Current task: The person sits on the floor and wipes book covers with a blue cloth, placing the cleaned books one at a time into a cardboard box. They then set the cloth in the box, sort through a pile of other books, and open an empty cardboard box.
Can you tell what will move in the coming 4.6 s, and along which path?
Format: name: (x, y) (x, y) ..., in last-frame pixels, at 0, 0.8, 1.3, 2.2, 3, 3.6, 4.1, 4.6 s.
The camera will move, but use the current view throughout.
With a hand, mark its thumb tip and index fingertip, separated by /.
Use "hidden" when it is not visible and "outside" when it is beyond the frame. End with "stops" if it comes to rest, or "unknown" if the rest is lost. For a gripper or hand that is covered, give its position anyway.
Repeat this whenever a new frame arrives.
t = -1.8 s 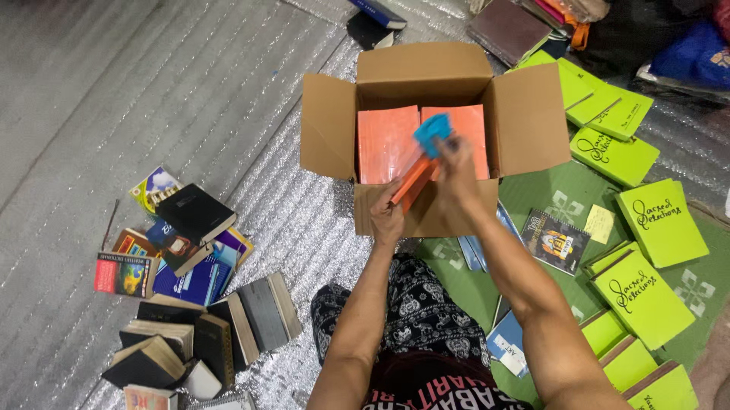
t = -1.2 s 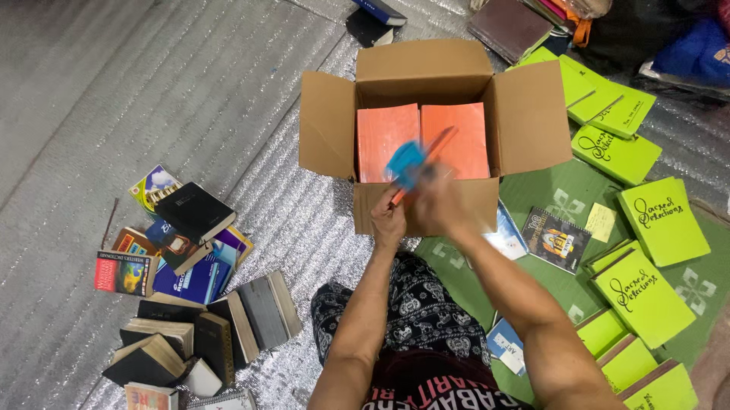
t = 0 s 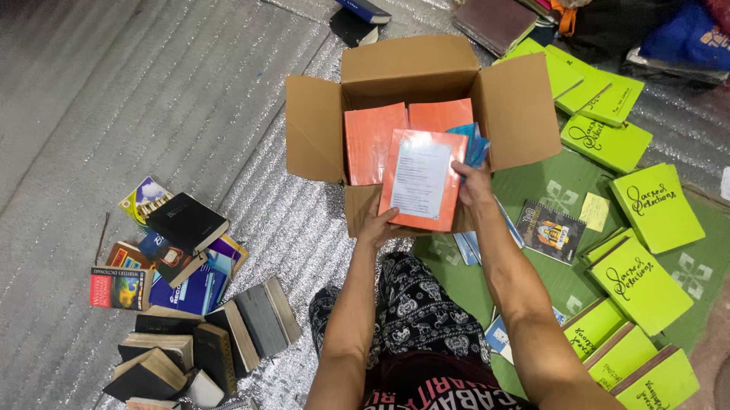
orange book: (422, 180) (416, 189) (417, 185) (415, 190) (415, 189) (416, 187) (415, 185) (409, 168)
blue cloth: (471, 146) (419, 157) (389, 196) (434, 177) (429, 150) (436, 175) (403, 211) (437, 185)
left hand: (398, 207)/(387, 186) (401, 216)/(384, 194) (396, 215)/(382, 192) (384, 216)/(383, 193) (383, 207)/(382, 191) (384, 204)/(384, 190) (382, 201)/(383, 190) (410, 202)/(401, 186)
right hand: (453, 160)/(457, 144) (432, 173)/(425, 151) (399, 218)/(390, 191) (444, 195)/(435, 176) (437, 160)/(428, 149) (445, 194)/(438, 171) (419, 221)/(405, 207) (441, 183)/(438, 169)

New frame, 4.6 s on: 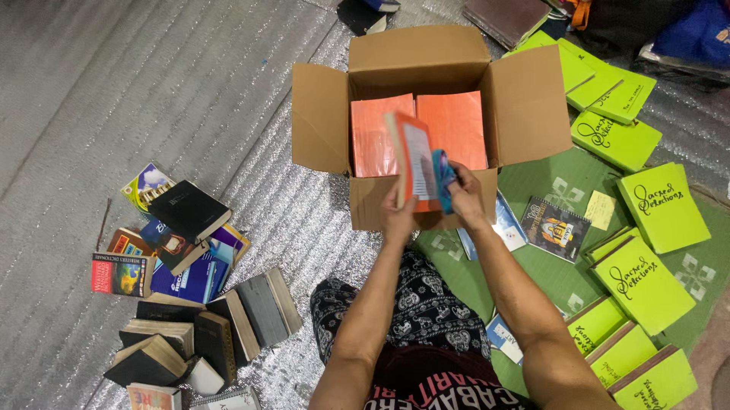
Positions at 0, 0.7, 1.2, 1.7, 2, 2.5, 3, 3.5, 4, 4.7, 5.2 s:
orange book: (415, 162) (458, 125) (448, 131) (449, 126) stops
blue cloth: (443, 180) (501, 122) (480, 128) (498, 107) (402, 154) (301, 202) (362, 157) (425, 127) (431, 135) stops
black Bible: (189, 211) (189, 211) (189, 211) (189, 211) (189, 211) (189, 211) (189, 211) (189, 211) (189, 211) (192, 203) (264, 200)
left hand: (415, 196)/(406, 180) (452, 179)/(446, 151) (446, 177)/(434, 179) (444, 166)/(431, 148) (405, 170)/(391, 148) (308, 219)/(290, 201) (355, 182)/(334, 172) (361, 188)/(345, 172) (238, 221)/(224, 226) (212, 211)/(197, 221) (272, 223)/(260, 217)
right hand: (447, 178)/(444, 164) (482, 126)/(484, 121) (471, 134)/(481, 129) (492, 118)/(498, 108) (400, 155)/(401, 155) (310, 213)/(311, 212) (366, 159)/(368, 152) (426, 113)/(454, 85) (257, 229)/(252, 214) (240, 236)/(244, 227) (293, 193)/(306, 180)

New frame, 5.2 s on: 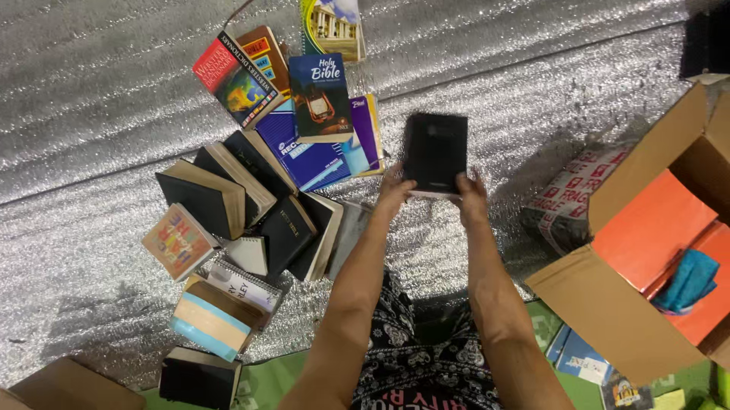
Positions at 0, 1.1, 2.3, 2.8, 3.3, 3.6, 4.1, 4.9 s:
black Bible: (435, 154) (413, 151) stops
worn black book: (318, 237) (306, 240) (448, 169) (439, 163) (438, 159) (421, 153) stops
black Bible with small gold title: (284, 233) (284, 233) (284, 233) (284, 233) (284, 233) (284, 233) (286, 221) (317, 234)
left hand: (418, 180)/(403, 155) (342, 209)/(343, 187) (431, 181)/(410, 154) (429, 190)/(404, 167) (423, 179)/(394, 159) (321, 208)/(302, 197) (302, 237)/(266, 235) (308, 247)/(275, 232)
right hand: (465, 172)/(477, 163) (340, 211)/(342, 200) (453, 178)/(458, 150) (441, 173)/(455, 150) (442, 164)/(465, 143) (344, 200)/(349, 174) (292, 214)/(310, 191) (338, 224)/(343, 204)

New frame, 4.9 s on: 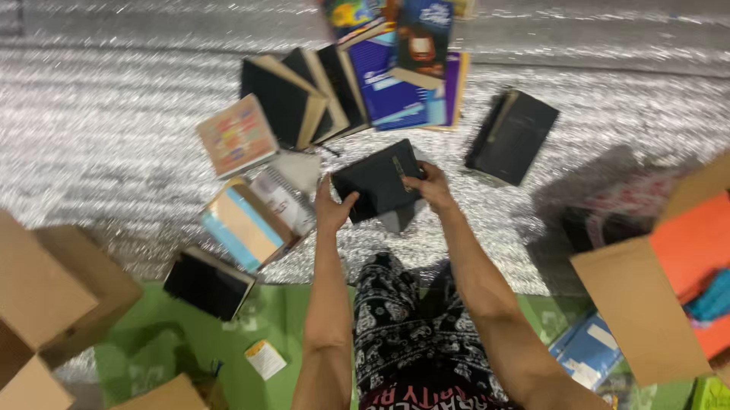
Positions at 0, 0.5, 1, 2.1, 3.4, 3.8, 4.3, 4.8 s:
black Bible with small gold title: (378, 180) (517, 148) (521, 141) (511, 133) stops
glossy black leather book: (281, 101) (281, 101) (281, 101) (281, 101) (486, 171) (535, 148) (523, 144) (537, 134)
left hand: (358, 193)/(329, 170) (491, 166)/(470, 145) (486, 166)/(469, 147) (299, 126)/(295, 133) (472, 212)/(451, 181) (519, 167)/(499, 144) (504, 161)/(476, 131) (371, 132)/(340, 119)
right hand: (399, 177)/(404, 162) (520, 166)/(540, 150) (521, 153)/(563, 139) (305, 128)/(314, 86) (496, 198)/(501, 178) (531, 164)/(532, 155) (518, 160)/(539, 160) (391, 138)/(403, 111)

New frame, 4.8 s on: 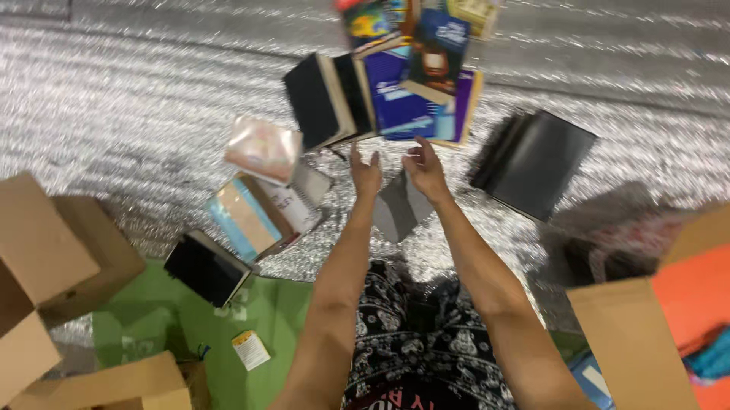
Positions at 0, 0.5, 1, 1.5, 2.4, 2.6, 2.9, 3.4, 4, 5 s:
plain matte black book: (318, 100) (314, 98) (331, 125) (542, 168) (547, 164) stops
black Bible with large gold title: (355, 96) (355, 96) (355, 96) (355, 96) (355, 96) (341, 100) (343, 101) (358, 144) (551, 171) (561, 181)
left hand: (380, 143)/(352, 127) (332, 136)/(312, 117) (326, 158)/(306, 146) (501, 190)/(492, 156) (377, 138)/(348, 130) (344, 123)/(316, 119) (350, 124)/(340, 122) (360, 187)/(341, 167) (523, 199)/(504, 164) (404, 221)/(389, 196)
right hand: (398, 152)/(414, 127) (316, 116)/(353, 106) (343, 152)/(348, 142) (530, 209)/(542, 192) (394, 168)/(409, 143) (353, 136)/(369, 106) (343, 137)/(361, 115) (389, 166)/(408, 148) (560, 199)/(573, 186) (406, 224)/(414, 214)

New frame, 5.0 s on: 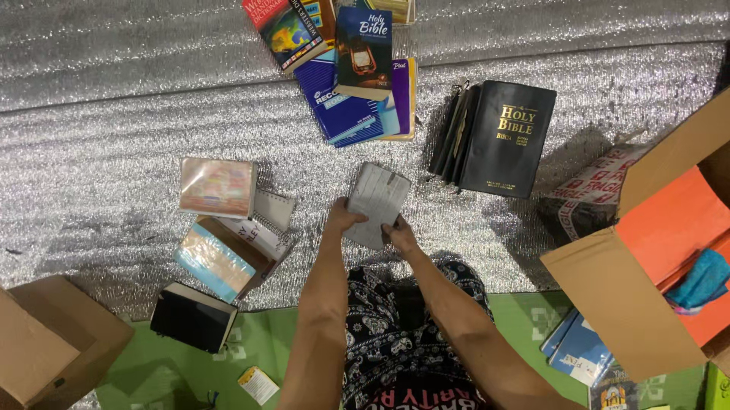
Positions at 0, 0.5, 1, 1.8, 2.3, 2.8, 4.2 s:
gray book: (375, 205) (403, 158) (447, 130) (509, 147) (524, 164) (512, 192) hidden
left hand: (374, 217)/(355, 195) (399, 169)/(378, 145) (423, 165)/(390, 120) (502, 186)/(514, 152) (523, 199)/(535, 159) (572, 373)/(584, 359) outside
right hand: (377, 219)/(384, 206) (396, 187)/(421, 166) (451, 199)/(495, 164) (482, 195)/(512, 170) (506, 209)/(534, 189) (535, 345)/(558, 336) outside

